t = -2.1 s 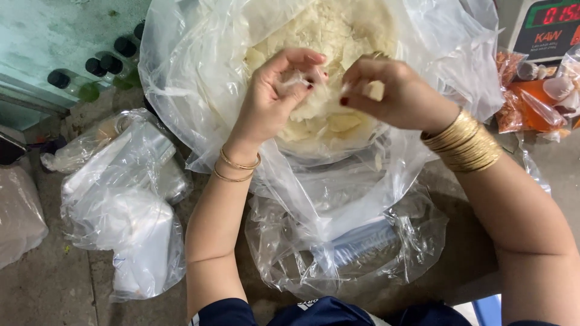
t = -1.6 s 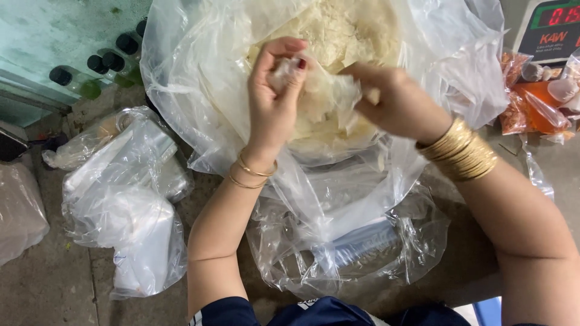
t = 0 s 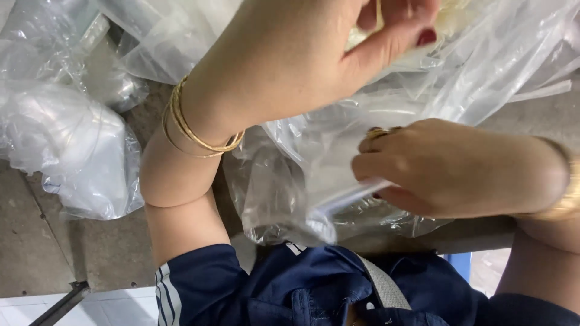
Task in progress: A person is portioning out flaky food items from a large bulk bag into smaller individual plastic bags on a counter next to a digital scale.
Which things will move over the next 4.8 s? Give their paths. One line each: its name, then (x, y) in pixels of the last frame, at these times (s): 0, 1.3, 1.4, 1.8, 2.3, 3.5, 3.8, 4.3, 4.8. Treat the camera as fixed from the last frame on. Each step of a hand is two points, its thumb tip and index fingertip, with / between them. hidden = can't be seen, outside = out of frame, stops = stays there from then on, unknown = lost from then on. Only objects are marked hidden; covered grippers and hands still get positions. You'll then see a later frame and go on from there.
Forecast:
small clear plastic bag: (340, 186) (346, 189) (348, 191) (396, 152) (420, 149) (409, 167) (409, 146) (411, 121) (416, 121)
left hand: (423, 25)/(421, 20) (406, 82)/(430, 64) (429, 127)/(426, 117) (402, 120)/(420, 91) (427, 86)/(461, 55) (403, 105)/(399, 112) (401, 70)/(409, 70) outside (472, 3)/(482, 4)
right hand: (386, 192)/(382, 188) (342, 164)/(359, 167) (350, 208)/(376, 184) (456, 157)/(463, 41) (492, 118)/(514, 56) (380, 71)/outside (465, 10)/outside outside (490, 9)/(474, 12)

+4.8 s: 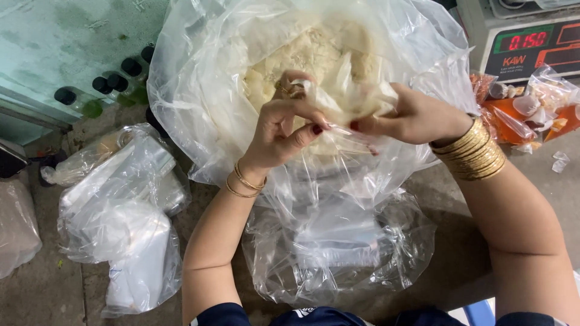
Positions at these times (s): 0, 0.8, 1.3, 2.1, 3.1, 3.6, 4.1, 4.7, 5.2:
small clear plastic bag: (335, 177) (335, 172) (338, 178) (331, 166) hidden hidden outside stops
small clear plastic bag: hidden hidden hidden hidden hidden (363, 259) (359, 237) (279, 147) (329, 193)
handful of pale flakes: (349, 95) (345, 128) (343, 146) (322, 148) hidden hidden hidden hidden hidden
left hand: (322, 127)/(325, 127) (320, 127)/(327, 131) (330, 144)/(334, 146) (292, 171)/(302, 174) (343, 194)/(342, 202) (357, 243)/(365, 247) (372, 200)/(369, 197) (217, 116)/(192, 82) (336, 147)/(351, 137)
right hand: (354, 126)/(353, 129) (345, 134)/(344, 113) (354, 150)/(339, 122) (347, 190)/(352, 162) unknown

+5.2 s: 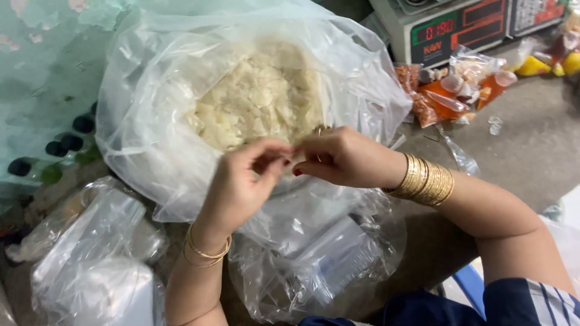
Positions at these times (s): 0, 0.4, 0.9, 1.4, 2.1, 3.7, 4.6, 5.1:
small clear plastic bag: (290, 204) (286, 207) (254, 234) (251, 226) (257, 219) (264, 210) (266, 202) (281, 218)
handful of pale flakes: hidden hidden hidden (307, 109) (308, 103) outside hidden hidden
left hand: (286, 160)/(296, 149) (282, 178)/(276, 183) (235, 320)/outside (249, 322)/(261, 323) (266, 312)/(271, 314) (274, 277)/(269, 286) (280, 279)/(278, 279) (262, 245)/(273, 226)
right hand: (289, 168)/(302, 166) (302, 174)/(292, 173) (318, 119)/(312, 119) (315, 104)/(316, 110) (308, 111)/(306, 108) outside unknown

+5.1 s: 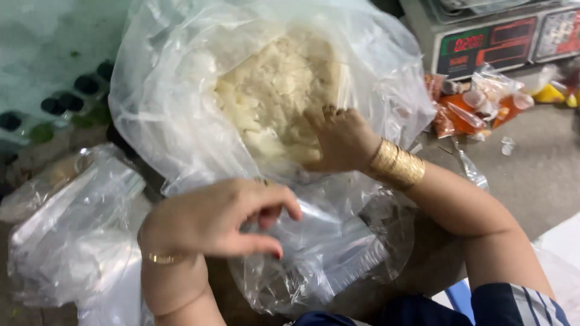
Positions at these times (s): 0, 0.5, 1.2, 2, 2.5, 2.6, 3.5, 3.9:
small clear plastic bag: (304, 222) (309, 206) (311, 207) (303, 204) (314, 170) (316, 170) (340, 193) (363, 180)
handful of pale flakes: hidden (333, 102) (315, 158) (303, 213) (339, 200) (335, 201) (361, 208) (369, 184)
left hand: (282, 249)/(293, 230) (291, 179)/(299, 176) (306, 188)/(312, 186) (294, 183)/(302, 177) (292, 147)/(302, 147) (289, 149)/(299, 145) (313, 183)/(322, 174) (327, 187)/(315, 82)
right hand: (300, 168)/(309, 111) (335, 115)/(327, 114) (330, 174)/(331, 159) (331, 119)/(317, 91) (318, 136)/(318, 121) (328, 100)/(331, 101) (348, 172)/(318, 130) (368, 170)/(363, 162)

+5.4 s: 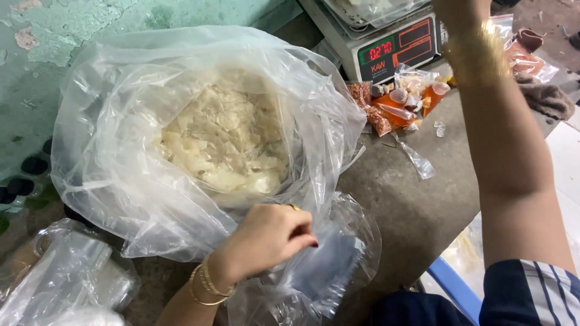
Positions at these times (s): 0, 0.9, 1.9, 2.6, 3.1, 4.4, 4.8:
small clear plastic bag: (313, 263) (218, 171) (257, 212) (202, 291) (199, 296) (196, 280) (222, 309)
handful of pale flakes: hidden hidden hidden hidden (244, 150) (258, 107) (251, 161)
left hand: (316, 242)/(303, 243) (176, 152)/(176, 153) (238, 174)/(242, 171) outside outside outside outside/(220, 320)
right hand: (409, 3)/(394, 7) (277, 164)/(273, 161) (269, 174)/(265, 164) (259, 196)/(253, 191) (256, 156)/(248, 136) (261, 126)/(273, 123) (247, 180)/(247, 161)

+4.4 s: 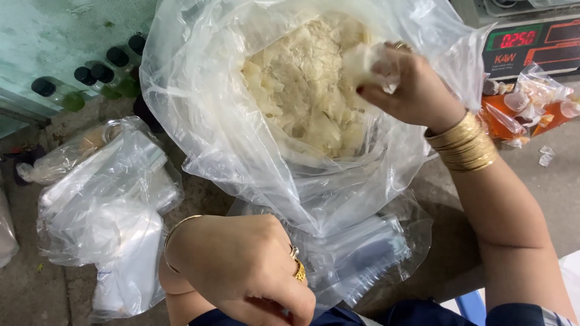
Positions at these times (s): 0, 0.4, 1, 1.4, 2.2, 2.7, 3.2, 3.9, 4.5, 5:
small clear plastic bag: (272, 226) (299, 266) (338, 194) (325, 184) (347, 199) (350, 187) (345, 186) hidden hidden outside
small clear plastic bag: hidden hidden hidden hidden hidden hidden hidden hidden (364, 259) (350, 196)
handful of pale flakes: (364, 68) (327, 123) (372, 57) (344, 103) (360, 175) (351, 185) (341, 181) hidden hidden hidden
left hand: (299, 325)/(294, 318) (292, 287)/(292, 274) (329, 160)/(337, 160) (329, 139)/(333, 133) (340, 187)/(351, 185) (329, 202)/(343, 194) (323, 196)/(332, 187) (360, 260)/(362, 247) (364, 245)/(361, 244) (334, 178)/(352, 188)
right hand: (359, 90)/(374, 91) (317, 142)/(322, 123) (367, 76)/(353, 68) (352, 121)/(359, 137) (361, 183)/(402, 179) (403, 119)/(370, 122) (384, 110)/(371, 88) unknown

